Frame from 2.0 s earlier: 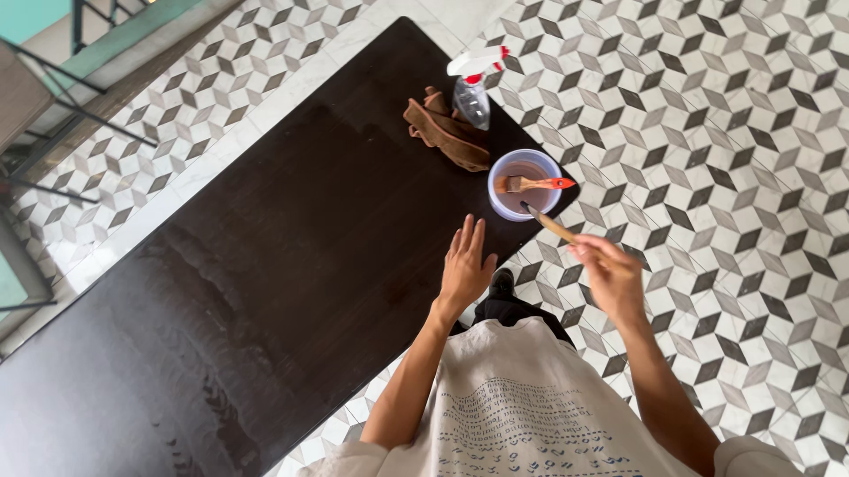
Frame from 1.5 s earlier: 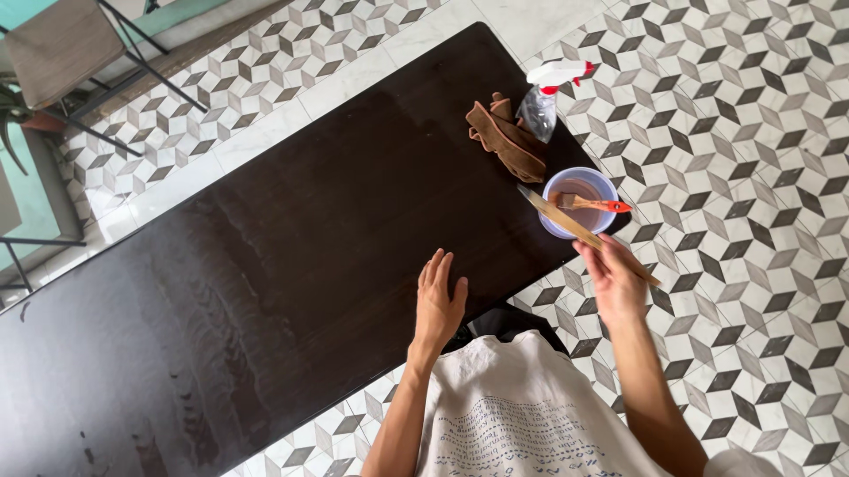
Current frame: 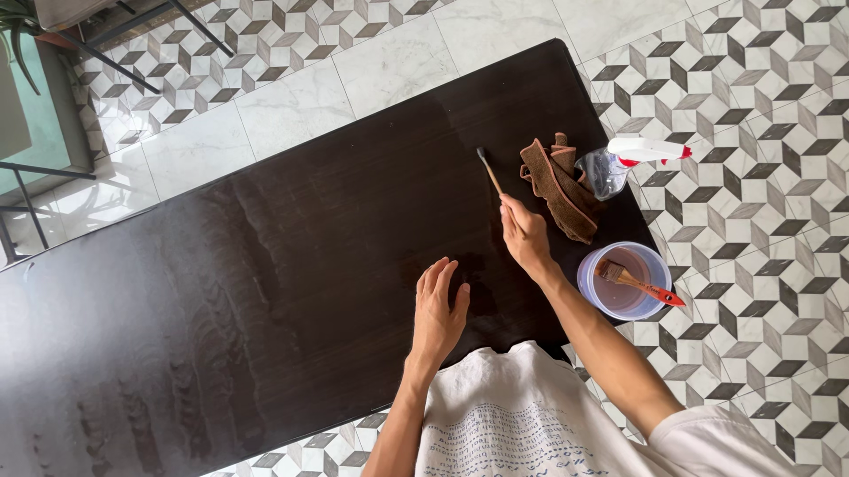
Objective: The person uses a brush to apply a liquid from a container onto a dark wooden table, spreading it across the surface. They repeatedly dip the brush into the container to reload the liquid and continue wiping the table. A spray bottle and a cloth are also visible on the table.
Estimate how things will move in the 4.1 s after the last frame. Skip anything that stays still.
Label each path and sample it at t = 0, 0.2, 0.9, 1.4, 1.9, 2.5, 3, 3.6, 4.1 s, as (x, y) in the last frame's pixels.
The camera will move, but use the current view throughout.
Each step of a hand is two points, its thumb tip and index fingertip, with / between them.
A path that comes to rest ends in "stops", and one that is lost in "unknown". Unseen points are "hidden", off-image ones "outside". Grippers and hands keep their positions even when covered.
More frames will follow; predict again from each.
long wooden-handled brush: (500, 191) (490, 198) (499, 181) (495, 176) (486, 169) (486, 156) (484, 147) (479, 136) (480, 132)
right hand: (501, 208)/(501, 196) (496, 216)/(495, 203) (504, 201)/(502, 190) (498, 194)/(497, 184) (493, 187)/(492, 177) (490, 173)/(489, 164) (489, 165)/(486, 156) (484, 154)/(482, 144) (484, 151)/(482, 141)

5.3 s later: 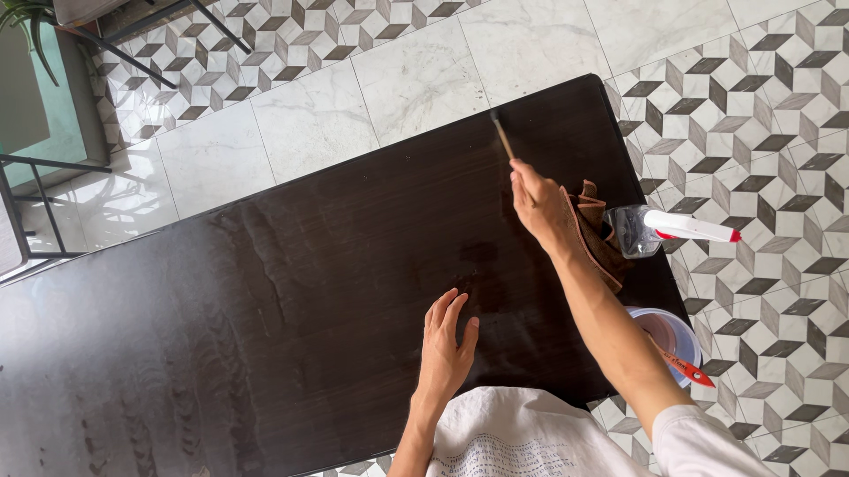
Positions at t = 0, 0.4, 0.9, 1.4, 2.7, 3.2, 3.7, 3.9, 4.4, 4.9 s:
long wooden-handled brush: (512, 156) (526, 157) (529, 178) (532, 200) (566, 259) (662, 359) (637, 368) (617, 359) (600, 367) (598, 356)
left hand: (475, 320)/(463, 296) (474, 322)/(464, 297) (475, 323)/(464, 298) (476, 326)/(465, 301) (483, 343)/(472, 314) (491, 349)/(483, 321) (512, 338)/(508, 312) (527, 332)/(524, 308) (540, 325)/(537, 300) (535, 312)/(529, 289)
right hand: (513, 174)/(512, 163) (526, 175)/(524, 165) (530, 192)/(528, 182) (534, 206)/(532, 194) (578, 227)/(568, 218) (661, 311)/(655, 299) (621, 314)/(617, 306) (601, 317)/(597, 309) (588, 362)/(592, 349) (629, 367)/(620, 347)

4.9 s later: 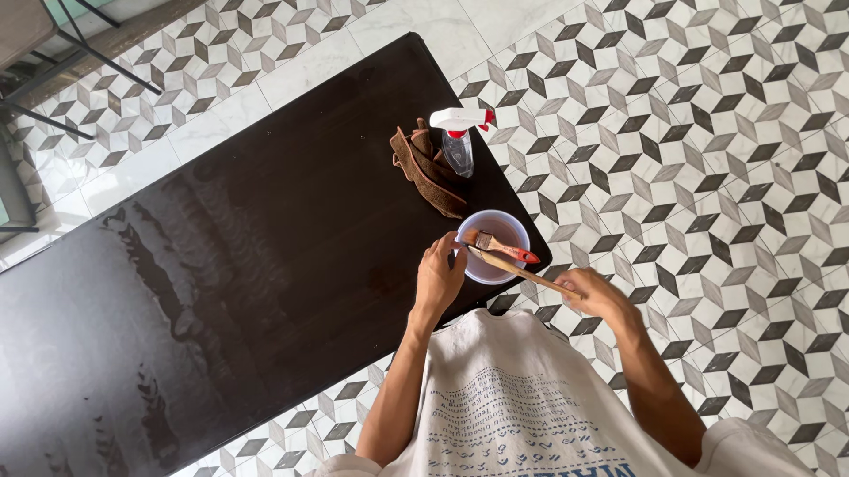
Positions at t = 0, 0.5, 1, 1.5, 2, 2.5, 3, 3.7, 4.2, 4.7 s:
long wooden-handled brush: (523, 273) (556, 298) stops
clear spray bottle with white and red trigger: (458, 144) (458, 144) (472, 137) (466, 153) (415, 238) (330, 321) (270, 368) (189, 422) (173, 425) (175, 429)
brown cloth: (427, 170) (422, 164) (432, 162) (431, 166) (388, 217) (335, 273) (295, 299) (235, 352) (245, 354) (257, 350)
left hand: (463, 251)/(455, 233) (454, 195)/(409, 169) (468, 189)/(419, 168) (455, 196)/(434, 162) (420, 237)/(387, 200) (377, 282)/(343, 246) (342, 309)/(305, 275) (288, 354)/(248, 337) (289, 358)/(260, 346) (297, 357)/(266, 345)
right hand: (572, 297)/(560, 281) (482, 179)/(497, 148) (458, 170)/(469, 140) (465, 171)/(473, 149) (452, 208)/(462, 174) (415, 250)/(426, 215) (376, 277)/(384, 241) (302, 327)/(301, 295) (272, 349)/(270, 322) (271, 358)/(258, 318)

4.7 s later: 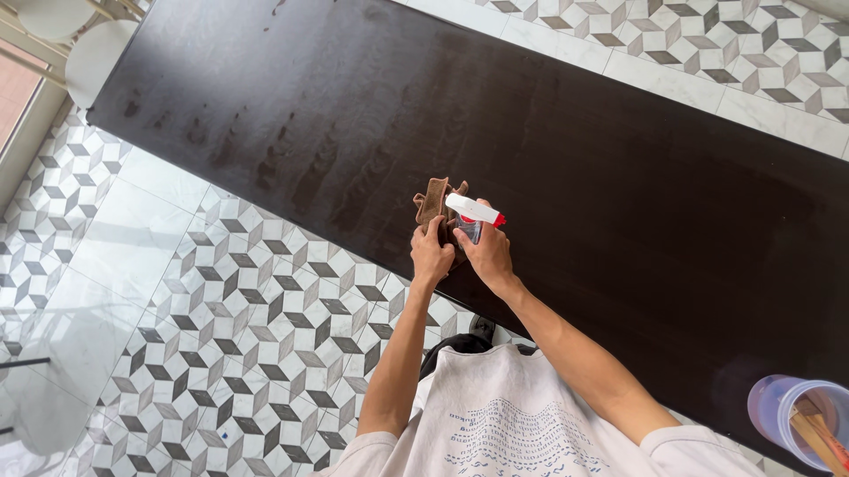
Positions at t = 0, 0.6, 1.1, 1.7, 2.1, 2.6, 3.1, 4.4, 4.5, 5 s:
long wooden-handled brush: (816, 444) (816, 444) (816, 444) (816, 444) (816, 444) (816, 444) (816, 444) (822, 468) (824, 470) outside
brown cloth: (438, 212) (441, 261) stops
lavender plastic tub with small red brush: (805, 420) (805, 420) (805, 420) (805, 420) (805, 420) (809, 440) (818, 437) (835, 433) (827, 427) (820, 415)
left hand: (447, 245)/(440, 214) (414, 189)/(403, 165) (603, 274)/(612, 248) (657, 363)/(658, 331) (647, 370)/(626, 330) (639, 364)/(632, 346) (649, 363)/(642, 342) (656, 373)/(641, 329) (657, 367)/(643, 328) (663, 351)/(659, 331)
right hand: (455, 232)/(480, 199) (532, 282)/(554, 256) (643, 344)/(642, 336) (674, 413)/(656, 415) (654, 419)/(644, 425) (669, 415)/(678, 408) (681, 409)/(690, 402) (714, 411)/(718, 402) (716, 412)/(719, 402) (738, 449)/(746, 440)

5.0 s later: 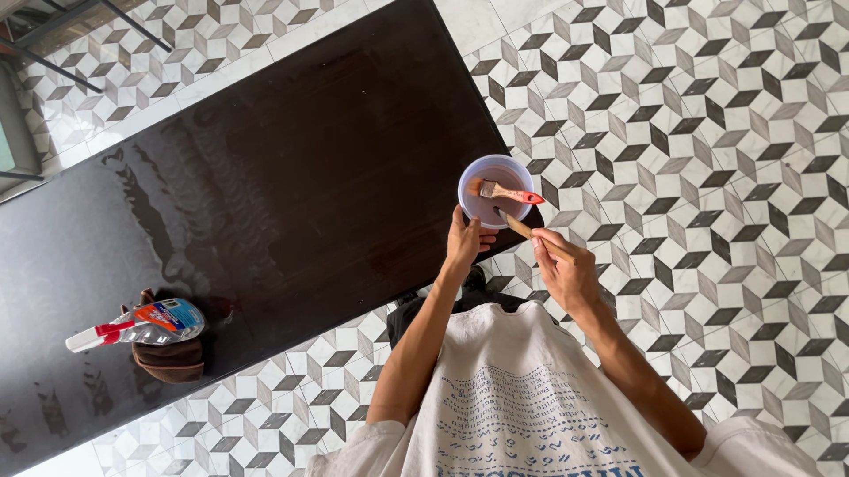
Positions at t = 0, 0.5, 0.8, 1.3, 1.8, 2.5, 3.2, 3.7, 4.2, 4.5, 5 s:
long wooden-handled brush: (533, 236) (541, 246) (529, 247) (541, 265) (572, 243) (546, 237) (442, 255) (358, 279) (324, 291) stops
lavender plastic tub with small red brush: (495, 191) (491, 188) (492, 190) (491, 190) (490, 193) (454, 208) (339, 271) (261, 300) (235, 302) (239, 295) (202, 279)
left hand: (475, 216)/(467, 203) (470, 213)/(464, 201) (472, 215)/(463, 203) (473, 214)/(463, 201) (474, 214)/(462, 200) (450, 226)/(439, 209) (380, 259)/(366, 245) (331, 282)/(324, 275) (315, 292)/(304, 284) (314, 290)/(303, 283) (321, 288)/(333, 282)
right hand: (534, 242)/(533, 231) (544, 255)/(544, 241) (532, 262)/(527, 246) (546, 286)/(541, 268) (579, 241)/(572, 237) (572, 227)/(560, 226) (482, 222)/(471, 225) (403, 246)/(396, 248) (373, 264)/(366, 265) stops

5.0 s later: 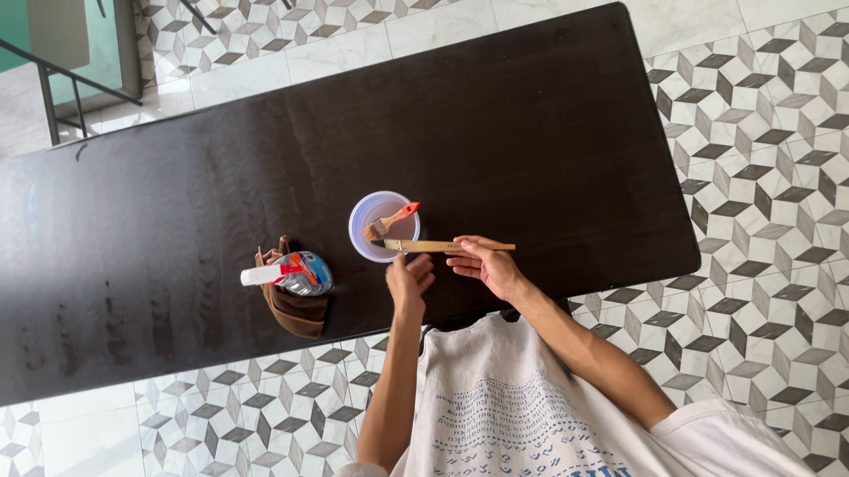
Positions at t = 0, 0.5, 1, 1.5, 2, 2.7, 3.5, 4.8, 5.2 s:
long wooden-handled brush: (442, 246) (523, 193) (562, 138) (528, 142) (536, 142) (526, 160) (547, 173) (531, 186) (536, 206)
left hand: (400, 254)/(407, 252) (446, 237)/(446, 227) (478, 221)/(475, 214) (486, 224)/(480, 217) (486, 229)/(481, 221) stops
right hand: (467, 242)/(455, 240) (551, 201)/(538, 194) (571, 144)/(566, 136) (532, 158)/(531, 145) (537, 157)/(537, 145) (531, 174)/(529, 162) (550, 183)/(549, 172) (533, 198)/(531, 188) (539, 216)/(537, 206)

